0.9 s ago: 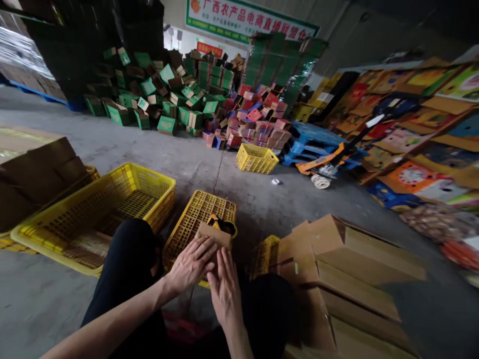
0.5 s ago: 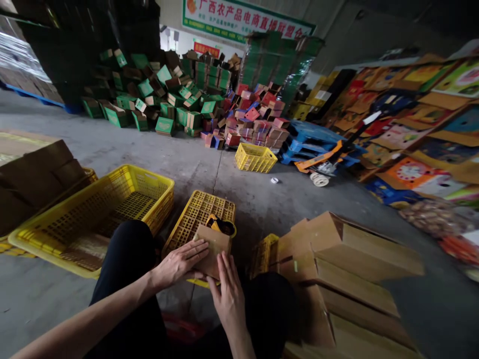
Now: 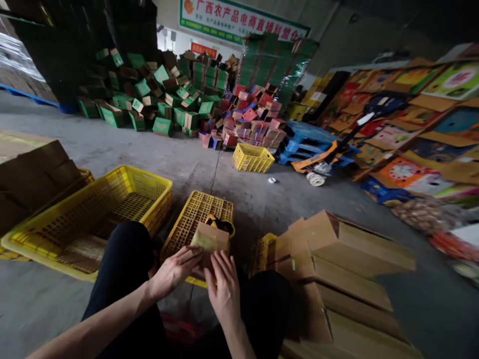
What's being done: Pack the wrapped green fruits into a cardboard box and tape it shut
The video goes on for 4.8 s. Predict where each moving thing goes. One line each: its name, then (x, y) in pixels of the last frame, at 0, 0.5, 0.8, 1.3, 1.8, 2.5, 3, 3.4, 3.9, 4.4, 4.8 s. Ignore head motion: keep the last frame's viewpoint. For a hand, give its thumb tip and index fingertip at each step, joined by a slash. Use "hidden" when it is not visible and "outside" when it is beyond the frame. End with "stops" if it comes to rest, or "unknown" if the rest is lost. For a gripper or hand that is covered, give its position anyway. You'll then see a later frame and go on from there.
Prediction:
left hand: (197, 267)/(206, 256) (194, 267)/(202, 260) (195, 266)/(201, 257) (200, 264)/(202, 246) (211, 262)/(212, 241) (211, 259)/(217, 235) (211, 261)/(208, 231) (208, 264)/(207, 234) (198, 263)/(201, 242) (200, 261)/(200, 241) (210, 258)/(215, 242)
right hand: (206, 271)/(208, 252) (201, 268)/(205, 247) (220, 268)/(222, 249) (221, 261)/(224, 248) (230, 250)/(227, 240) (215, 245)/(212, 235) (213, 251)/(216, 236) (209, 261)/(221, 240) (214, 263)/(227, 247) unknown

